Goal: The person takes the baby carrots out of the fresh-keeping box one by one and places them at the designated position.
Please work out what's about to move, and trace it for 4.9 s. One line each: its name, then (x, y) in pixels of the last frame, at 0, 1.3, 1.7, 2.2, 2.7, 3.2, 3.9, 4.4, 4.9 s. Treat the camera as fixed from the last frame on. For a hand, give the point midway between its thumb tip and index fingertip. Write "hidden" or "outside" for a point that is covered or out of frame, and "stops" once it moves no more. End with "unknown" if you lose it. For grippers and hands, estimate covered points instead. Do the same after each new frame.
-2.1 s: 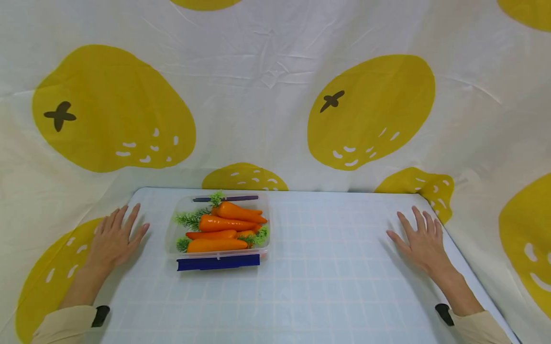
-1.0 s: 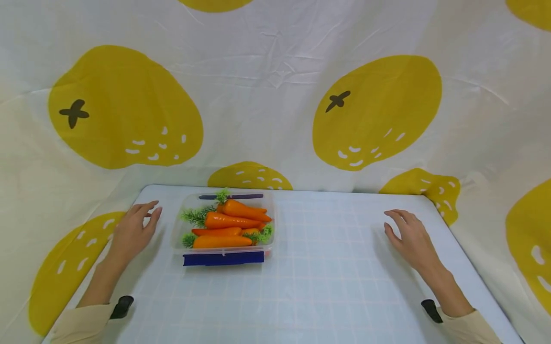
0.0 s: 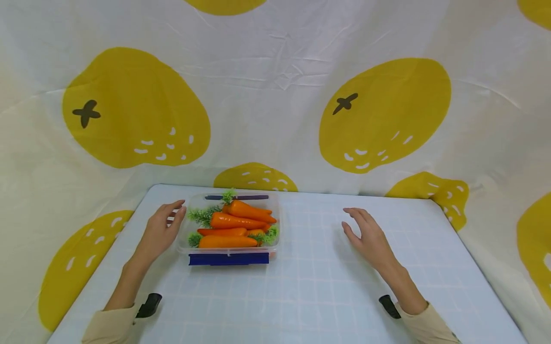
clear plastic food box with blue clips: (231, 227) (231, 227) (230, 227) (235, 228) (245, 229) (252, 231) (261, 235) stops
left hand: (180, 206) (183, 210) (183, 210) (187, 210) (197, 210) (206, 211) (212, 214) stops
right hand: (344, 220) (281, 220) (279, 218) (283, 217) (292, 217) (300, 221) (309, 226) (308, 221) (289, 216)

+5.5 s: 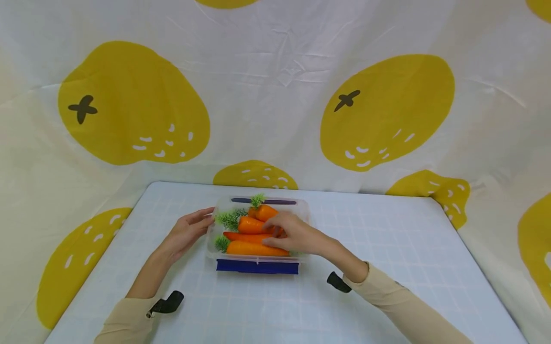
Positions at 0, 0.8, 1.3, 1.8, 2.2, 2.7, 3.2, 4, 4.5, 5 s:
light orange carrot with green top: (255, 248) (255, 248) (264, 245) (282, 233) (299, 223) (321, 210) (342, 212) (342, 229) (341, 232) (336, 234)
right hand: (261, 240) (255, 254) (268, 247) (290, 237) (308, 229) (331, 219) (348, 219) (346, 235) (344, 240) (336, 247)

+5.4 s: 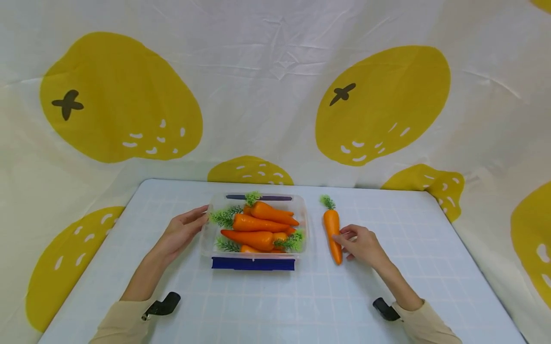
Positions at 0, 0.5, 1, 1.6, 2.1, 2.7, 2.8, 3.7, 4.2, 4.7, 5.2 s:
dark orange carrot with green top: (251, 239) (251, 239) (251, 239) (251, 239) (251, 239) (250, 238) (250, 238) (256, 241) (268, 227) (292, 205) (319, 202)
right hand: (337, 239) (339, 231) (321, 214) (286, 217) (263, 228) (251, 243) (251, 244) (260, 246) (276, 233) (300, 215) (325, 212)

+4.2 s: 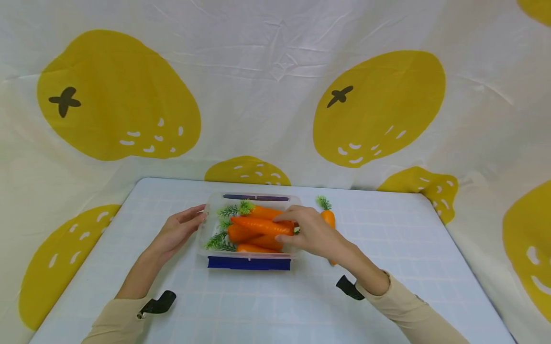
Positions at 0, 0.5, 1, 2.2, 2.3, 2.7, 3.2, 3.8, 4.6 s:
dark orange carrot with green top: (265, 226) (290, 205) (316, 202) (350, 221) (350, 223) (351, 226) (347, 230) stops
right hand: (273, 233) (297, 215) (321, 212) (355, 228) (356, 231) (355, 234) (355, 231) (340, 216) (297, 207)

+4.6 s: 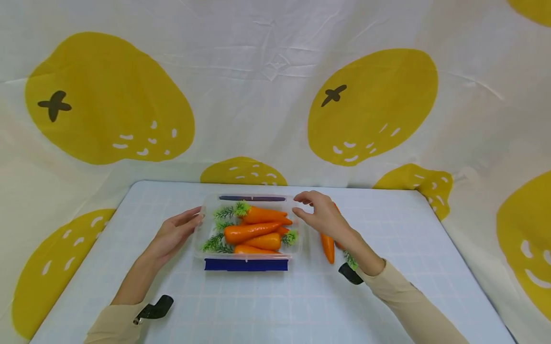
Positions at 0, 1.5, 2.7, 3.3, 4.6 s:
orange carrot with green top: (265, 216) (261, 215) (272, 207) (299, 205) (355, 224)
right hand: (293, 207) (253, 215) (260, 196) (293, 193) (358, 211)

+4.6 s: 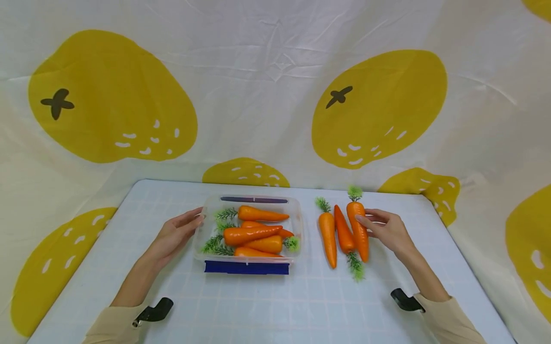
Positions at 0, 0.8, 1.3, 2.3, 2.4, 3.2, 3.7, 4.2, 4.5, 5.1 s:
orange carrot with green top: (359, 228) (364, 243) (364, 245) (369, 245) stops
right hand: (362, 214) (365, 232) (368, 234) (371, 231) (367, 228) (319, 209) (289, 212) (265, 221) (255, 229) (251, 236)

